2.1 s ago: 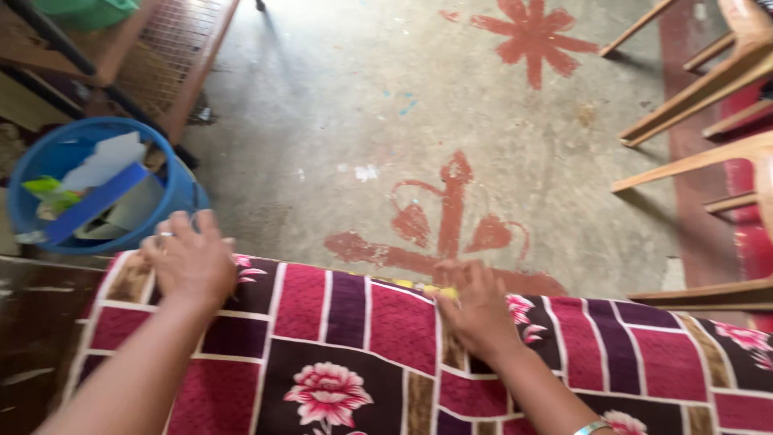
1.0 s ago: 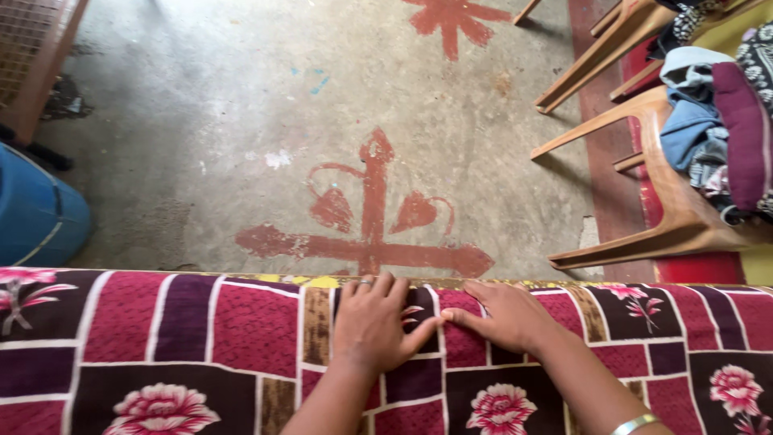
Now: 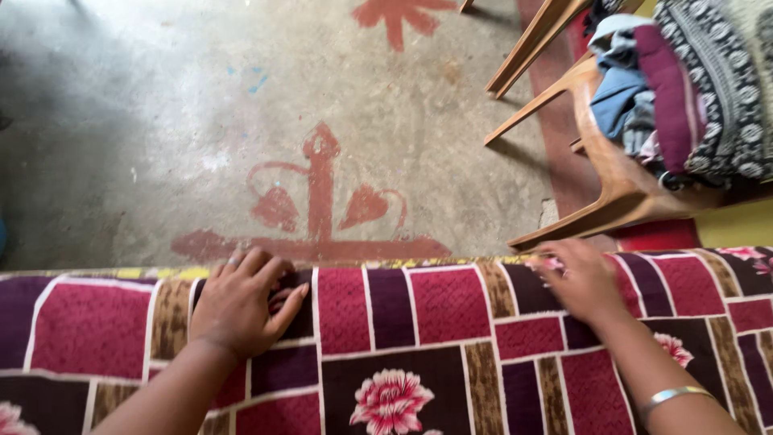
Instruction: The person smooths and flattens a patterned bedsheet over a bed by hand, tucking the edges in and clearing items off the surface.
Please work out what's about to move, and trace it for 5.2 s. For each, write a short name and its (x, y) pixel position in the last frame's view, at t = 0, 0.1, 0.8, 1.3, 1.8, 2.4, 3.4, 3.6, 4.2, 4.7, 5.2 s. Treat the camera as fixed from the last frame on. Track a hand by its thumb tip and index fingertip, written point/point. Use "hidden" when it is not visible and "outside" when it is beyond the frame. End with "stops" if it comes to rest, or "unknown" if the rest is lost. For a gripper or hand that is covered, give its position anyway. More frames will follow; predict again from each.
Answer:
maroon floral patchwork bedsheet: (399, 350) (389, 350) (134, 396) (57, 421) outside (97, 434) outside outside (115, 428) outside outside
left hand: (303, 291)/(286, 269) (302, 290)/(284, 269) (253, 326)/(256, 281) outside outside outside outside/(136, 375) (11, 396)/(9, 313) outside outside outside
right hand: (534, 262)/(543, 251) (569, 268)/(576, 251) (306, 302)/(324, 269) (315, 302)/(333, 272) (207, 339)/(249, 303) (278, 268)/(298, 271) outside/(153, 391) (163, 328)/(205, 277) (423, 362)/(479, 338) outside (17, 320)/(33, 276)

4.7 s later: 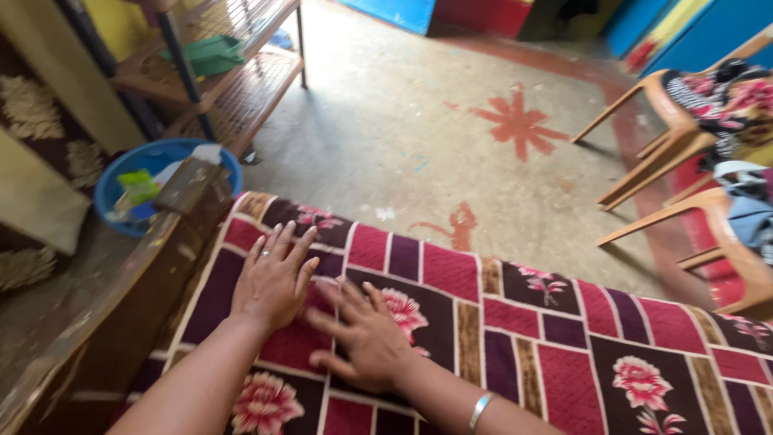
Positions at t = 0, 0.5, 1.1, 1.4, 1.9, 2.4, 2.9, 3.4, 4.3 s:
maroon floral patchwork bedsheet: (429, 344) (360, 353) (333, 392) (342, 405) (360, 421) outside outside outside outside
left hand: (313, 261)/(310, 226) (249, 350)/(244, 299) (273, 425)/(239, 374) outside outside outside outside outside outside
right hand: (319, 346)/(318, 300) (424, 254)/(431, 233) (318, 298)/(308, 258) (324, 332)/(321, 294) (413, 255)/(412, 239) outside (441, 384)/(435, 343) (438, 313)/(438, 262) outside/(271, 418)

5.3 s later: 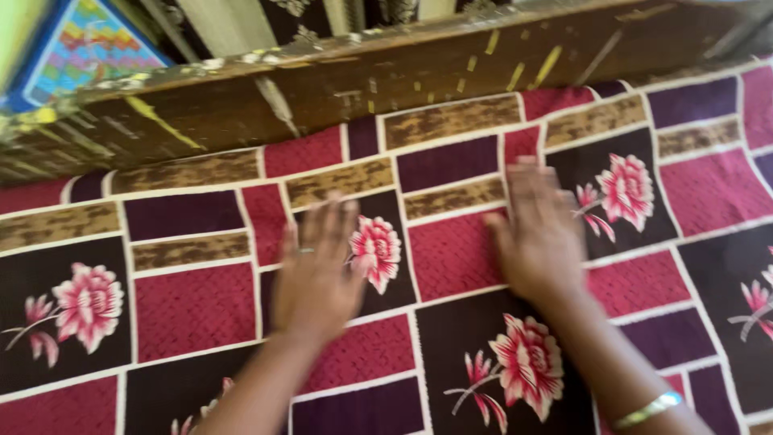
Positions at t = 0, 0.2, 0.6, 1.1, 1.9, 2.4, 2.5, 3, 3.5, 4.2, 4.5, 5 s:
maroon floral patchwork bedsheet: (411, 284) (368, 285) (320, 290) (319, 271) (255, 290) (246, 297) (240, 301) (238, 302) (258, 307) (254, 328) (254, 337) (243, 363)
left hand: (369, 258)/(350, 205) (194, 252)/(144, 209) (388, 262)/(361, 209) (84, 282)/(24, 258) (60, 285)/outside (124, 317)/(76, 281) (9, 335)/outside (268, 293)/(217, 250) (58, 323)/outside (4, 415)/outside (89, 396)/(11, 389) (82, 412)/(10, 396)
right hand: (491, 217)/(519, 165) (535, 198)/(577, 151) (508, 192)/(561, 147) (266, 301)/(278, 231) (283, 295)/(290, 231) (282, 294)/(286, 230) (282, 293)/(289, 232) (283, 287)/(284, 230) (287, 286)/(289, 230) (283, 279)/(286, 225) (248, 307)/(250, 255) (337, 304)/(351, 292)

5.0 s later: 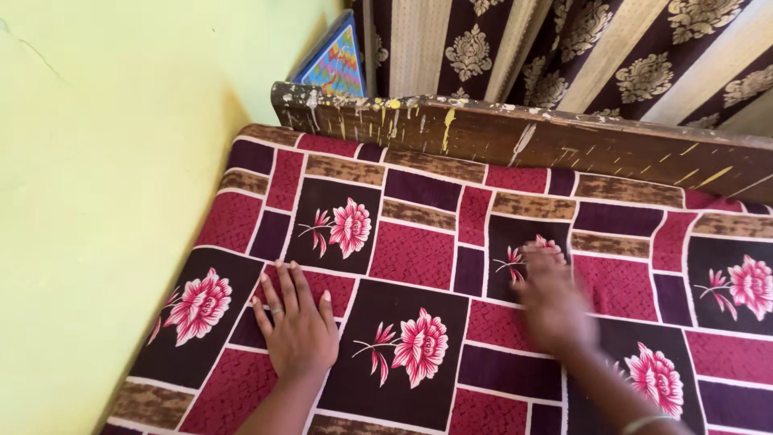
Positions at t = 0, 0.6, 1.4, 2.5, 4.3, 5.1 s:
maroon floral patchwork bedsheet: (441, 302) (443, 297) (407, 286) (373, 290) (325, 337) (312, 338)
left hand: (324, 294)/(289, 264) (321, 293)/(287, 261) (320, 287)/(287, 256) (318, 289)/(287, 259) (205, 392)/(170, 363) (250, 401)/(207, 381)
right hand: (517, 286)/(522, 284) (468, 334)/(472, 306) (407, 273)/(408, 258) (526, 263)/(538, 232) unknown

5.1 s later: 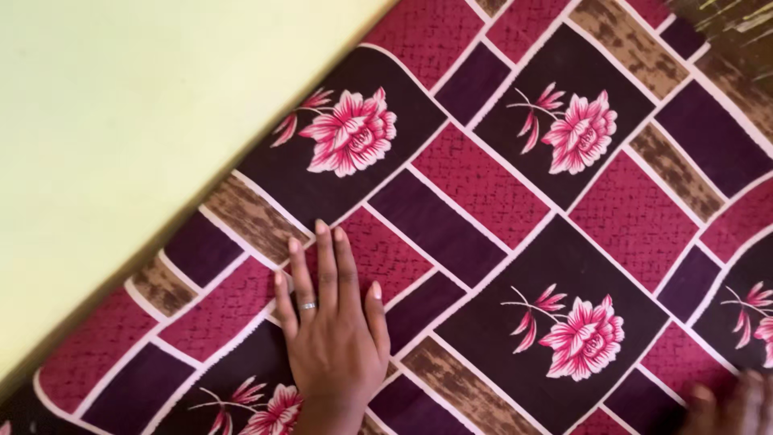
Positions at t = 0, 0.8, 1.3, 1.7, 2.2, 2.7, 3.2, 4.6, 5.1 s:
maroon floral patchwork bedsheet: (459, 248) (440, 314) (409, 386) outside (407, 401) outside (403, 433) outside outside
left hand: (374, 284)/(334, 232) (372, 278)/(337, 227) (135, 432)/(56, 392) outside/(46, 419) outside outside outside/(233, 416) outside outside
right hand: (635, 351)/(663, 332) (733, 402)/outside (339, 393)/(346, 355) (428, 414)/(464, 360) outside/(613, 407) outside/(616, 412) outside/(612, 415) outside/(565, 426) outside

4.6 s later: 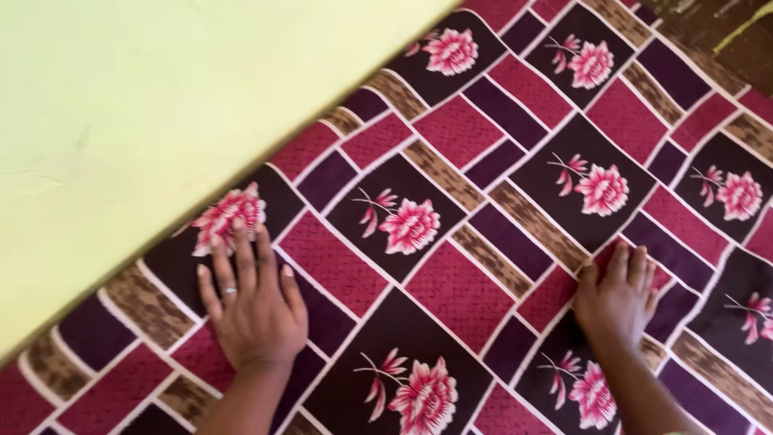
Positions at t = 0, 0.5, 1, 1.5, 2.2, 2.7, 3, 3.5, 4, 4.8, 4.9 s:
maroon floral patchwork bedsheet: (471, 260) (436, 241) (366, 291) (328, 293) (267, 366) outside outside outside outside outside outside
left hand: (286, 266)/(256, 224) (287, 264)/(258, 223) (172, 371)/(133, 314) (151, 365)/(98, 327) (147, 369)/(87, 335) outside outside outside outside outside outside
right hand: (572, 257)/(604, 237) (320, 257)/(333, 211) (325, 259)/(331, 215) (197, 391)/(174, 337) (229, 425)/(237, 362) (224, 419)/(227, 364) (222, 420)/(219, 370) outside outside outside/(208, 406) outside/(182, 433)

